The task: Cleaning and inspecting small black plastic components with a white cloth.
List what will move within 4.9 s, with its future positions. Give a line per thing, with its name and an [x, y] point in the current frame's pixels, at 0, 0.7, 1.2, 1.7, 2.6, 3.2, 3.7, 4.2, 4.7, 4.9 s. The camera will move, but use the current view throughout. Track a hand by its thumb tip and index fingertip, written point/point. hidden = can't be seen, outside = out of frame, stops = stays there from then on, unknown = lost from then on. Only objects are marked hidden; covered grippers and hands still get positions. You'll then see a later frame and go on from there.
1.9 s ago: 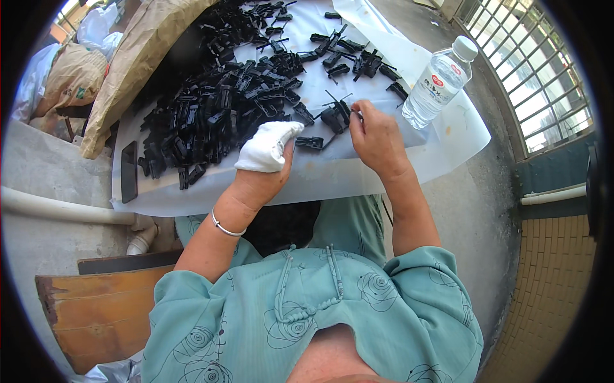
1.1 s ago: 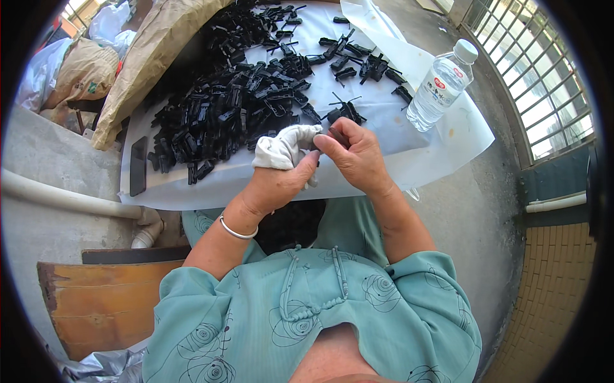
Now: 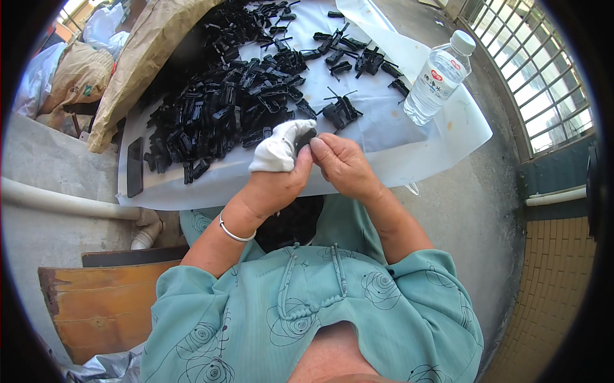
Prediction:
small black plastic component: [336, 117] [336, 117] [336, 117] [319, 129] [306, 149] [298, 138] [302, 146] [280, 145] hidden hidden
small black plastic component: [348, 109] [348, 109] [348, 109] [348, 109] [348, 109] [348, 109] [348, 109] [348, 109] [346, 109] [336, 136]
left hand: [307, 150]/[307, 128] [303, 154]/[313, 140] [307, 158]/[312, 144] [301, 143]/[298, 124] [310, 155]/[311, 137] [300, 144]/[304, 123] [304, 155]/[310, 140] [267, 112]/[259, 74] [310, 142]/[324, 125] [317, 144]/[330, 125]
right hand: [314, 141]/[314, 158] [313, 148]/[319, 154] [306, 149]/[307, 161] [326, 138]/[332, 140] [311, 150]/[315, 161] [320, 153]/[322, 144] [312, 152]/[316, 163] [354, 119]/[360, 120] [349, 120]/[357, 113] [341, 142]/[347, 129]

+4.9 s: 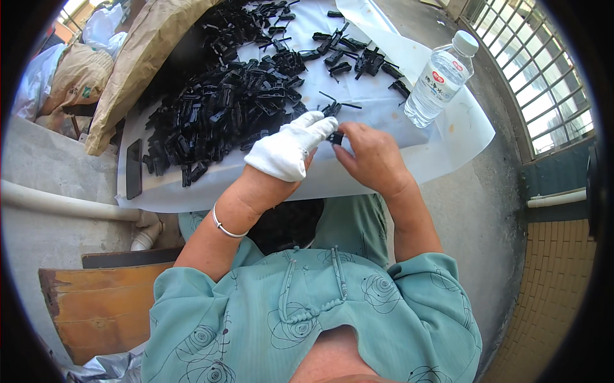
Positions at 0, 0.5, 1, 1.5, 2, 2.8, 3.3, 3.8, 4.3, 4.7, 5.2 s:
small black plastic component: [335, 137] [312, 152] [303, 148] [293, 140] [301, 147] hidden hidden hidden hidden hidden hidden
small black plastic component: hidden [303, 112] [303, 112] [303, 112] [303, 112] [304, 124] [304, 116] [315, 144] [306, 141] [309, 141] [289, 136]
small black plastic component: [331, 110] [331, 110] [331, 110] [331, 110] [331, 110] [339, 108] [342, 114] [344, 120] [346, 127] stops
left hand: [315, 146]/[328, 126] [310, 148]/[313, 135] [308, 156]/[306, 136] [293, 143]/[300, 125] [302, 155]/[310, 140] [300, 132]/[294, 115] [300, 132]/[295, 118] [310, 150]/[311, 130] [307, 151]/[308, 129] [307, 150]/[310, 130] [292, 137]/[297, 121]
right hand: [340, 143]/[346, 130] [311, 147]/[323, 142] [308, 148]/[311, 160] [313, 155]/[315, 151] [307, 149]/[313, 157] [329, 124]/[324, 115] [326, 132]/[320, 125] [310, 140]/[322, 139] [310, 142]/[313, 158] [311, 137]/[309, 158] [317, 153]/[317, 148]

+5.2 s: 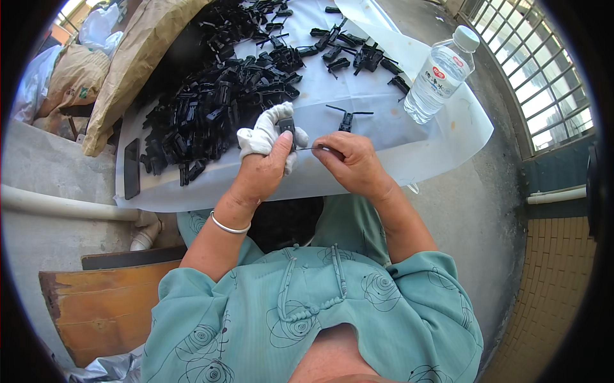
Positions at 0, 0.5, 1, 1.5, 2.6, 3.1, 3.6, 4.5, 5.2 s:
small black plastic component: [287, 133] [292, 136] [300, 145] [316, 139] hidden hidden hidden hidden hidden
small black plastic component: [345, 123] [345, 123] [345, 123] [345, 123] [319, 144] [312, 144] [312, 142] [302, 137] [302, 136]
left hand: [290, 134]/[295, 118] [298, 143]/[308, 125] [306, 157]/[313, 138] [314, 145]/[320, 123] [315, 146]/[316, 129] [312, 152]/[318, 132] [308, 152]/[314, 131] [303, 142]/[311, 119] [302, 145]/[308, 125]
right hand: [316, 151]/[316, 145] [319, 162]/[323, 162] [315, 148]/[322, 155] [323, 140]/[329, 153] [314, 154]/[324, 143] [313, 143]/[311, 156] [310, 142]/[307, 157] [320, 154]/[322, 148] [305, 137]/[308, 149]

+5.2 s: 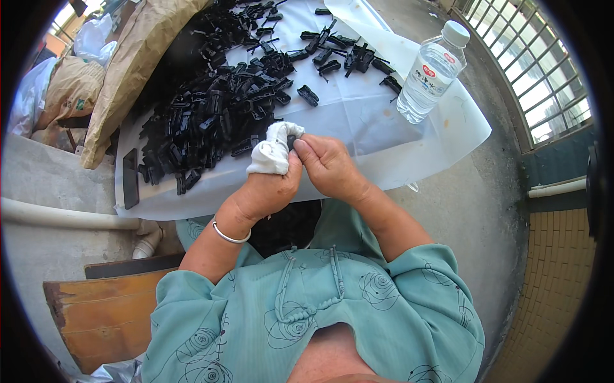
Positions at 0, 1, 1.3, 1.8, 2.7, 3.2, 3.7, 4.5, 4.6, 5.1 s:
small black plastic component: [391, 84] [390, 91] [353, 90] [335, 87] stops
small black plastic component: hidden hidden hidden [314, 97] [292, 129] [281, 132] [285, 131] [277, 129] [288, 137] [283, 130]
left hand: [294, 152]/[299, 131] [385, 96]/[391, 76] [342, 94]/[351, 84] [294, 114]/[285, 92] [288, 143]/[293, 121] [287, 139]/[288, 119] [284, 141]/[287, 117] [277, 129]/[281, 110] [287, 137]/[298, 120] [288, 142]/[294, 125]
right hand: [297, 143]/[301, 155] [318, 119]/[322, 126] [353, 99]/[351, 108] [314, 124]/[318, 119] [283, 131]/[303, 142] [287, 129]/[290, 142] [287, 133]/[286, 146] [301, 135]/[302, 131] [299, 133]/[302, 125] [293, 133]/[300, 143]

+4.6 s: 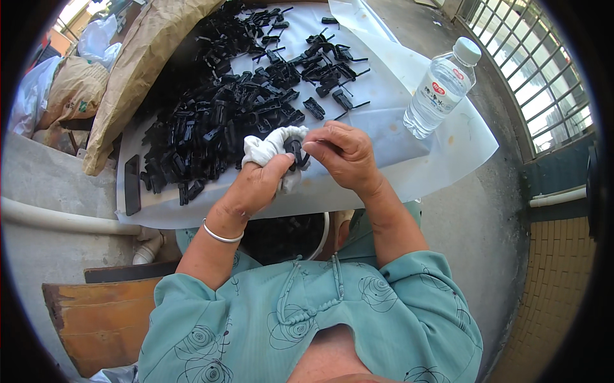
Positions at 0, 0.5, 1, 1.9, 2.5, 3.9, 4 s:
small black plastic component: [342, 100] [342, 100] [342, 100] [342, 100] [342, 100] [307, 137] [306, 137]
small black plastic component: [294, 151] [289, 144] [292, 130] [302, 134] [297, 119] hidden hidden
left hand: [293, 151]/[303, 134] [294, 155]/[299, 138] [296, 139]/[307, 124] [307, 144]/[314, 127] [291, 128]/[301, 92] [307, 145]/[309, 125] [308, 144]/[310, 124]
right hand: [305, 147]/[308, 139] [299, 147]/[305, 156] [315, 132]/[315, 146] [317, 139]/[318, 152] [357, 117]/[361, 119] [312, 138]/[314, 149] [310, 139]/[312, 149]

